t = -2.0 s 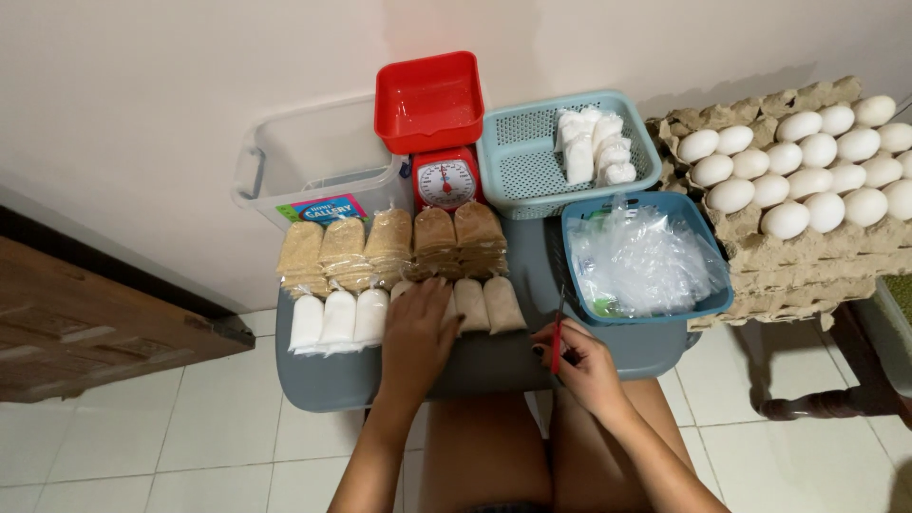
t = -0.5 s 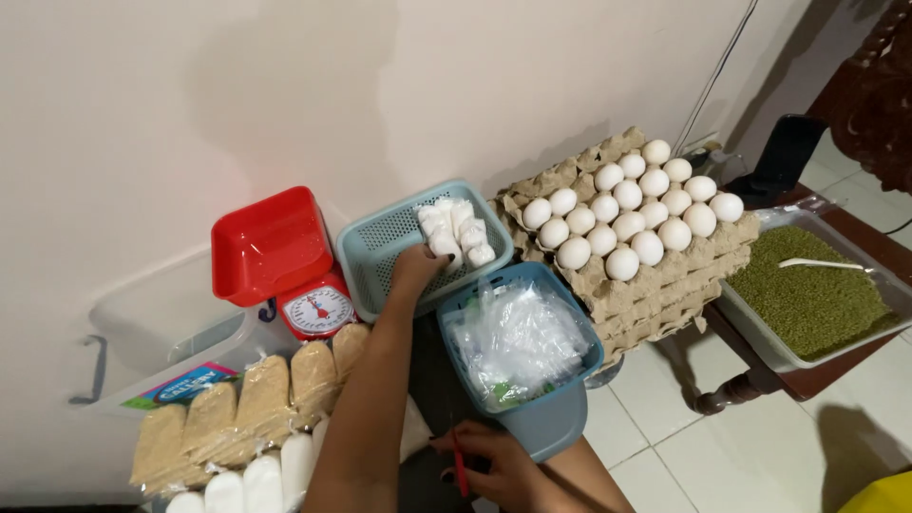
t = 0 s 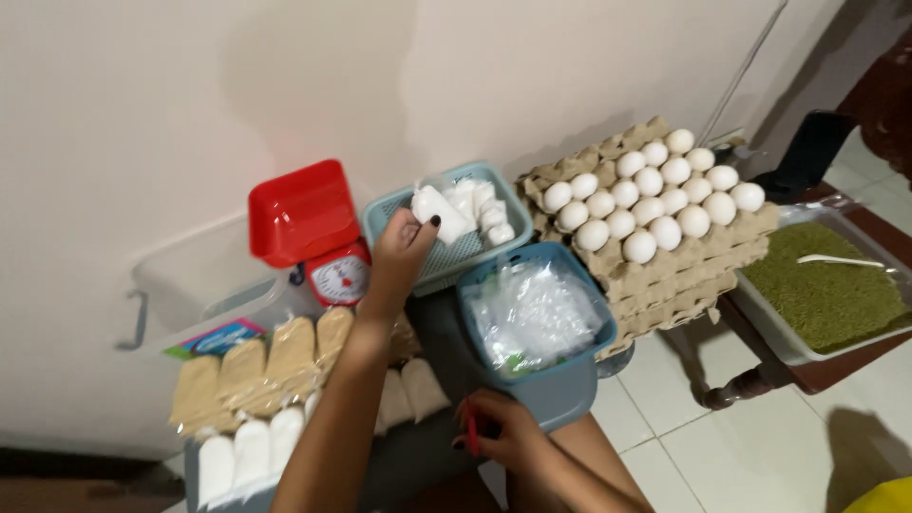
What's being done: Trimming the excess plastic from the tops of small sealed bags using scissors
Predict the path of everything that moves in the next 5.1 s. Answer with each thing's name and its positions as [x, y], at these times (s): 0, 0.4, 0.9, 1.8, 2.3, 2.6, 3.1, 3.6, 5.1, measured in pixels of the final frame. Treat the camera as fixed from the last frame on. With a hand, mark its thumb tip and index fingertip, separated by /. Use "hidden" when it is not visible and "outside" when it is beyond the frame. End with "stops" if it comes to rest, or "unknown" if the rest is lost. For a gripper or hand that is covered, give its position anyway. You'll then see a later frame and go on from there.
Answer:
red-handled scissors: [472, 425] [510, 398] [548, 411] [541, 416] [551, 407] [546, 410] [545, 427] [528, 444] [569, 468]
small bag of white powder: [440, 215] [441, 380] [488, 423] [494, 448] [511, 448] [510, 464] [499, 444] [493, 457] outside
left hand: [433, 221]/[424, 233] [436, 392]/[427, 355] [467, 399]/[484, 375] [474, 383]/[484, 386] [488, 399]/[493, 377] [499, 433]/[517, 417] [486, 422]/[495, 396] [483, 416]/[493, 401] [512, 496]/[535, 427]
right hand: [451, 440]/[461, 429] [485, 430]/[477, 399] [513, 433]/[510, 413] [514, 442]/[509, 416] [526, 426]/[527, 396] [519, 426]/[514, 395] [514, 448]/[512, 420] [502, 469]/[503, 455] outside/[615, 507]

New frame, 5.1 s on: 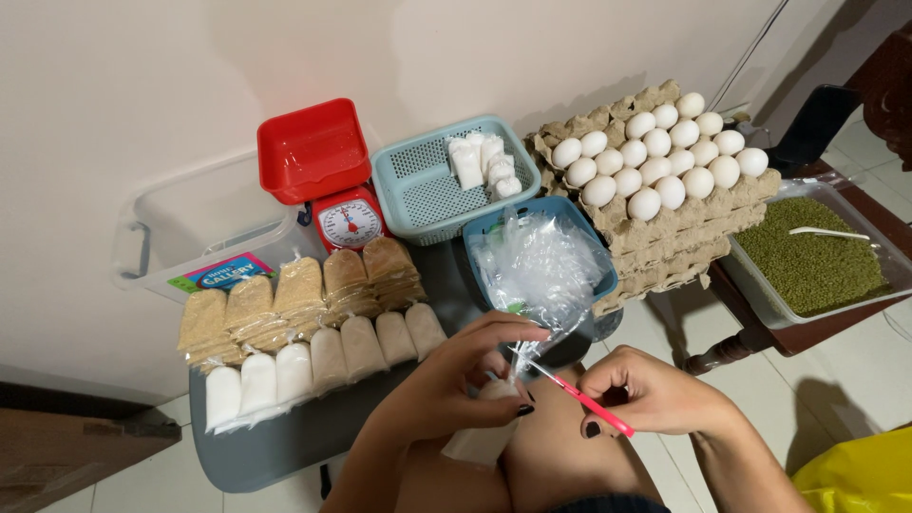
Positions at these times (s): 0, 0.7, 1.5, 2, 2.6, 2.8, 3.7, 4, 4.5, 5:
red-handled scissors: [573, 392] [580, 380] [586, 370] [548, 351] [467, 344] [474, 344] [476, 342] [475, 343] [478, 351] [477, 352]
small bag of white powder: [484, 425] [479, 357] [504, 294] [503, 356] [391, 325] [388, 326] [392, 337] stops
left hand: [525, 403]/[550, 342] [508, 333]/[519, 268] [533, 263]/[546, 232] [511, 331]/[490, 275] [390, 316]/[373, 290] [390, 319]/[377, 295] [385, 325]/[378, 316] [397, 338]/[388, 314] [440, 236]/[440, 211] [470, 167]/[454, 155]
right hand: [576, 431]/[614, 426] [582, 404]/[601, 422] [589, 405]/[601, 414] [519, 378]/[521, 369] [478, 361]/[486, 369] [480, 358]/[485, 371] [473, 356]/[489, 369] [471, 356]/[491, 369] [474, 363]/[470, 365] [469, 360]/[486, 365]

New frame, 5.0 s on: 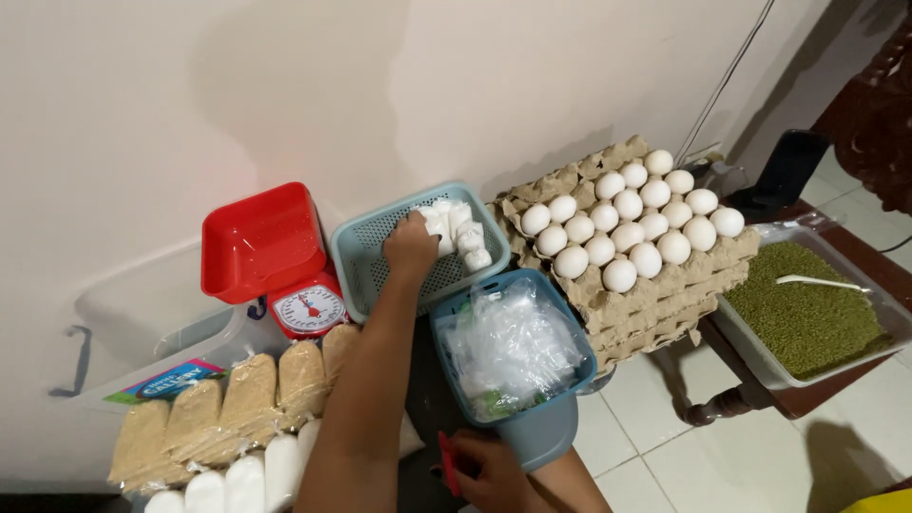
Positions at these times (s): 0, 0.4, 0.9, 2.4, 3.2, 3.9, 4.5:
red-handled scissors: [447, 456] [446, 454] [446, 455] [483, 467] [486, 464] [491, 471] [488, 488]
small bag of white powder: [439, 232] [435, 233] [380, 311] [450, 496] [451, 464] [449, 463] [448, 483]
left hand: [436, 236]/[420, 225] [442, 247]/[426, 231] [372, 323]/[355, 299] [428, 461]/[440, 448] [436, 480]/[433, 488] [435, 496]/[440, 494] [422, 465]/[431, 422]
right hand: [439, 467]/[458, 471] [440, 469]/[457, 473] [442, 466]/[432, 465] [458, 493]/[452, 446] [462, 494]/[457, 469] [464, 498]/[463, 484] [464, 507]/outside

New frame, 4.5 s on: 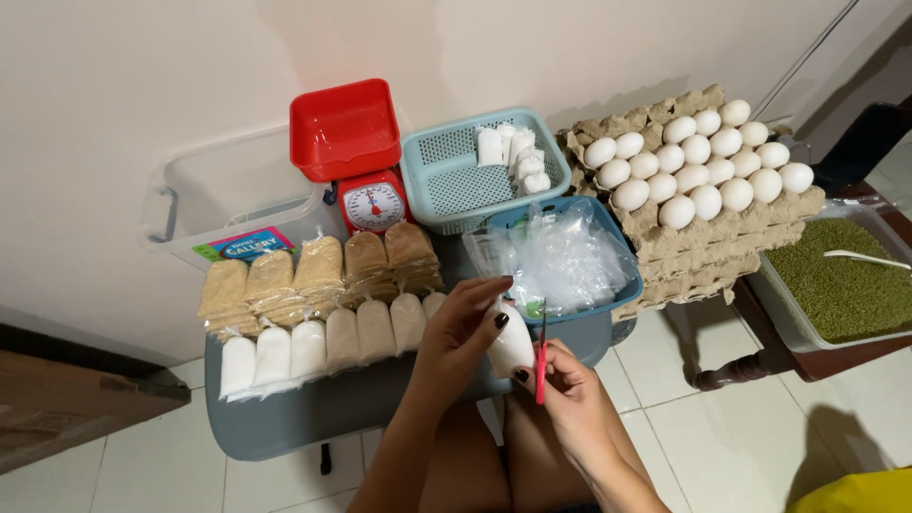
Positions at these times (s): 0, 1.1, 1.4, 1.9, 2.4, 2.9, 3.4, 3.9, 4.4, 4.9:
red-handled scissors: [542, 358] [586, 370] [608, 355] [610, 348] [620, 329] [632, 330] [619, 333] [613, 335] [588, 358] [492, 354]
small bag of white powder: [510, 343] [519, 369] [524, 381] [520, 372] [520, 335] [528, 301] [519, 312] [515, 320] [545, 348] [444, 325]
left hand: [497, 316]/[509, 283] [535, 342]/[561, 291] [548, 348]/[580, 305] [547, 344]/[586, 297] [540, 307]/[578, 257] [546, 264]/[557, 231] [537, 279]/[564, 248] [537, 281]/[548, 221] [544, 308]/[545, 254] [440, 318]/[438, 318]
right hand: [518, 370]/[523, 378] [574, 407]/[586, 407] [611, 399]/[632, 407] [611, 379]/[642, 396] [619, 355]/[637, 376] [610, 347]/[593, 373] [600, 349]/[585, 378] [592, 354]/[571, 363] [554, 378]/[555, 361] [479, 367]/[473, 355]

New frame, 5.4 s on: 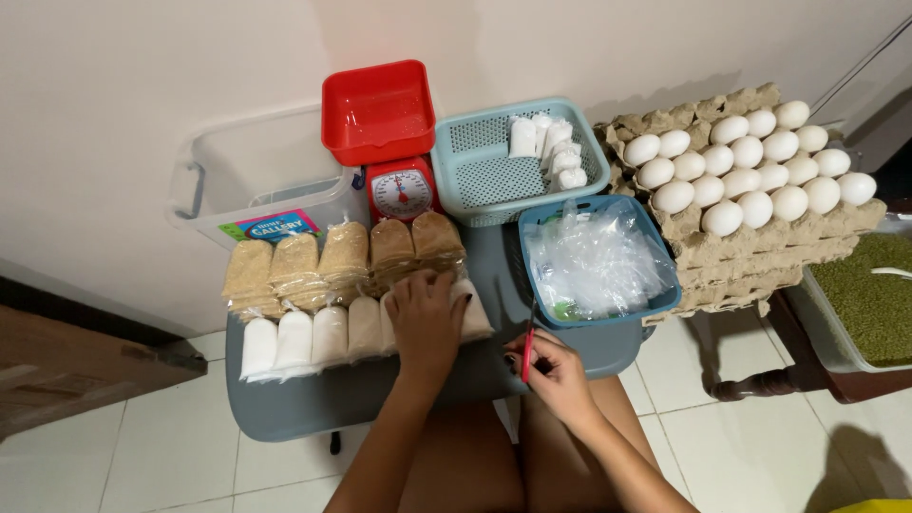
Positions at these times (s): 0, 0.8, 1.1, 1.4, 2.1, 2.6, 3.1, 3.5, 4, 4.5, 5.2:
red-handled scissors: [529, 343] [531, 347] [532, 354] [532, 356] [531, 351] [556, 352] [568, 368] [574, 367] [571, 379] [567, 375] [575, 374]
small bag of white powder: [523, 138] [523, 138] [523, 138] [523, 138] [525, 133] [516, 331] [530, 361] [538, 369] [541, 379] [536, 389] [546, 388]
left hand: [465, 298]/[448, 277] [488, 318]/[478, 285] [520, 186]/[524, 162] [529, 143]/[516, 148] [523, 149]/[504, 149] [521, 347]/[521, 323] [527, 356]/[535, 333] [539, 359]/[536, 354] [526, 333]/[527, 330] [525, 323]/[521, 327] [544, 354]/[549, 311]
right hand: [512, 357]/[520, 368] [519, 360]/[514, 361] [515, 366]/[511, 355] [514, 364]/[511, 353] [512, 363]/[510, 350] [526, 375]/[526, 365] [538, 384]/[539, 362] [545, 384]/[544, 356] [543, 391]/[547, 375] [541, 393]/[540, 356] [548, 387]/[548, 364]

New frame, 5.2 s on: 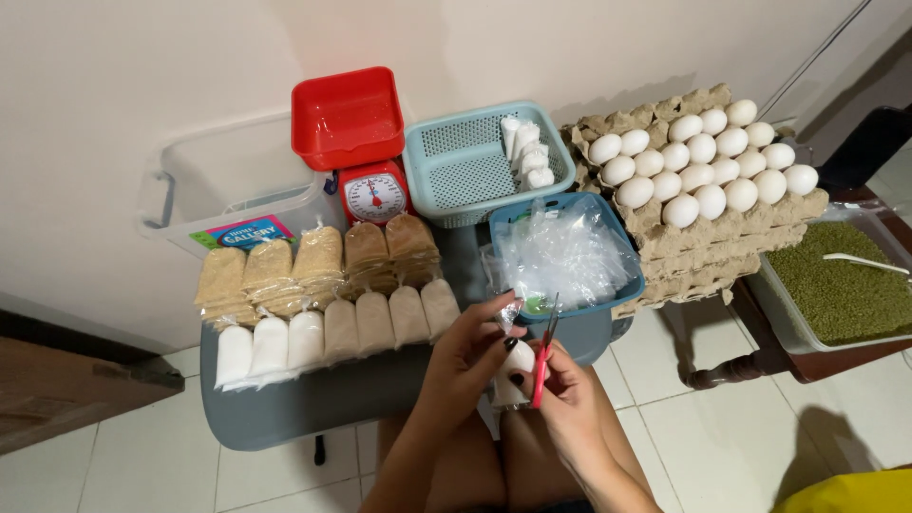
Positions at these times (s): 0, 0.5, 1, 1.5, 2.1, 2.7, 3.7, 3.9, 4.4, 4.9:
red-handled scissors: [543, 361] [555, 369] [592, 363] [593, 361] [596, 362] [610, 358] [588, 335] [588, 338] [612, 320] [565, 274]
small bag of white powder: [513, 373] [485, 387] [500, 378] [496, 377] [498, 371] [497, 344] [505, 351] [498, 358] [484, 373] [457, 374]
left hand: [509, 340]/[513, 300] [502, 349]/[510, 299] [534, 342]/[582, 298] [543, 345]/[585, 306] [543, 340]/[590, 305] [527, 307]/[555, 277] [537, 309]/[547, 256] [529, 318]/[538, 267] [515, 327]/[521, 278] [455, 321]/[450, 274]
right hand: [517, 374]/[517, 353] [535, 391]/[521, 369] [601, 398]/[609, 410] [605, 396]/[610, 403] [599, 386]/[607, 399] [612, 380]/[627, 403] [574, 351]/[559, 372] [573, 355]/[558, 377] [581, 329]/[571, 324] [566, 295]/[566, 293]

